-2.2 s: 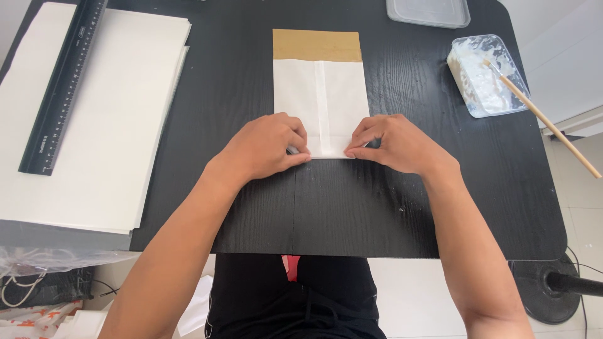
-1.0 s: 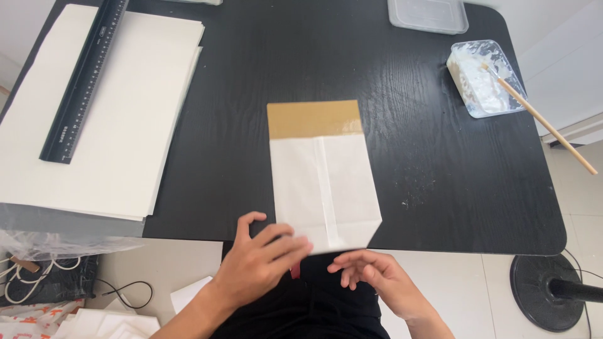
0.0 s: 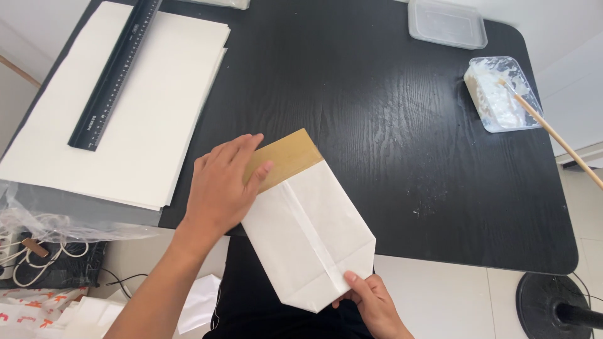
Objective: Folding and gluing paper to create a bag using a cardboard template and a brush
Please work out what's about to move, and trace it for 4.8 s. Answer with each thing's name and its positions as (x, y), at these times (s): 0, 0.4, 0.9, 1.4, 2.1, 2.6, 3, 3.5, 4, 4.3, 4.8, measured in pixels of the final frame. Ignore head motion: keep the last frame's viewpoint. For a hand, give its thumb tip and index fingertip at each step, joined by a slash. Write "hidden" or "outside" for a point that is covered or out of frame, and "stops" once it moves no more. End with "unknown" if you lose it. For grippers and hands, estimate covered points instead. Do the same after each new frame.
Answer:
white paper bag: (307, 233) (317, 238) (326, 209) (385, 197) (399, 154) (288, 35) outside outside outside stops
brown cardboard template: (283, 160) (269, 182) (260, 153) (265, 150) (303, 149) stops
black ruler: (118, 64) (118, 64) (118, 64) (118, 64) (118, 64) (95, 29) (71, 22) (89, 27) (98, 37) (98, 43) (96, 44)
left hand: (267, 163)/(260, 138) (266, 144)/(241, 169) (228, 124)/(216, 152) (140, 85)/(139, 122) (208, 104)/(210, 106) (112, 50)/(101, 25) (99, 45)/(88, 29) (116, 53)/(110, 43) (121, 62)/(114, 51) stops
right hand: (347, 272)/(331, 291) (370, 274)/(354, 267) (371, 254)/(369, 250) (436, 239)/(435, 222) (466, 150)/(478, 156) (338, 18)/outside outside outside outside (203, 148)/(182, 134) (189, 136)/(181, 139)

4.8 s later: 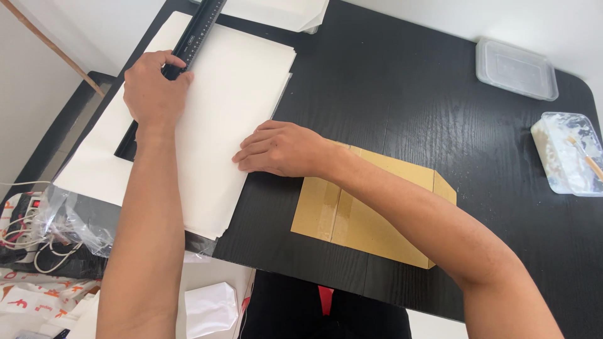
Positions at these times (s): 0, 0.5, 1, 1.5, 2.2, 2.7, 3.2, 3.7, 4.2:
brown cardboard template: (373, 215) (373, 215) (373, 215) (373, 215) (404, 237) (417, 250) stops
thin white paper sheet: hidden (283, 99) (289, 100) (291, 143) (303, 176) (316, 186) (383, 191) (392, 195) (392, 195)
left hand: (187, 77)/(184, 71) (189, 77)/(184, 70) (193, 76)/(191, 71) (197, 78)/(193, 70) (240, 95)/(237, 83) (306, 145)/(303, 127) (271, 152)/(269, 121) (224, 127)/(210, 113) (108, 119)/(94, 126)
right hand: (249, 166)/(240, 168) (249, 157)/(247, 159) (257, 172)/(257, 173) (282, 204)/(279, 206) (386, 244)/(388, 206) (380, 267)/(361, 235) (443, 252)/(433, 231) (430, 251)/(423, 233) (252, 236)/(259, 221)

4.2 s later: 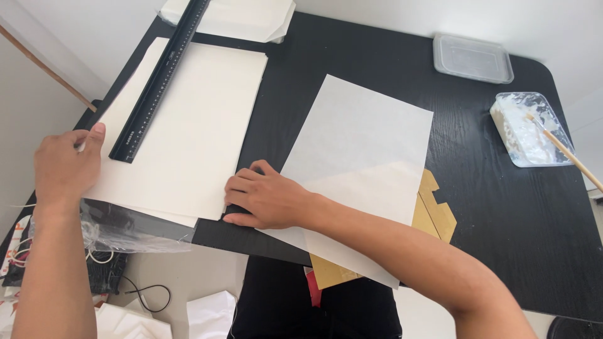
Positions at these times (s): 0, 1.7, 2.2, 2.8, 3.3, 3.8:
brown cardboard template: (375, 215) (595, 215) (404, 146) (382, 143) stops
thin white paper sheet: (351, 169) (373, 162) (357, 181) (366, 203) stops
left hand: (99, 126)/(88, 136) (333, 178)/(336, 152) (332, 161)/(338, 154) (332, 144)/(333, 135) (334, 149)/(333, 134) (336, 154)/(339, 138)
right hand: (226, 218)/(234, 207) outside (369, 204)/(367, 167) (425, 150)/(423, 130) (431, 157)/(424, 152) (429, 155)/(426, 150)

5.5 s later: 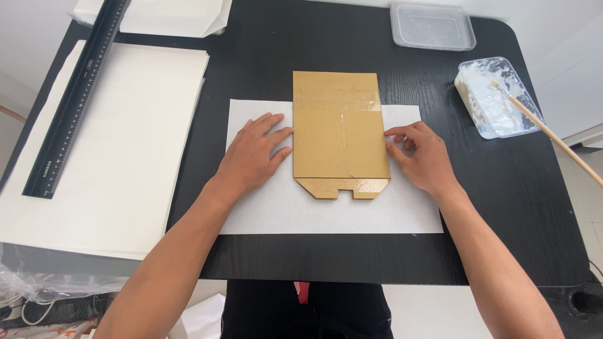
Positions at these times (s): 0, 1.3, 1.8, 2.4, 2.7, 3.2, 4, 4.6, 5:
thin white paper sheet: (330, 209) (330, 209) (330, 209) (330, 209) (330, 209) (330, 209) (330, 209) (332, 211) (345, 212)
left hand: (290, 147)/(291, 132) (286, 148)/(288, 132) (284, 149)/(286, 132) (285, 149)/(285, 132) (284, 149)/(285, 131) (284, 149)/(285, 132) (256, 138)/(245, 110) (239, 136)/(241, 131) (318, 125)/(311, 118)
right hand: (387, 145)/(387, 135) (382, 146)/(383, 135) (382, 147)/(382, 135) (381, 149)/(380, 137) (382, 149)/(379, 134) (381, 149)/(379, 134) (376, 148)/(379, 127) stops

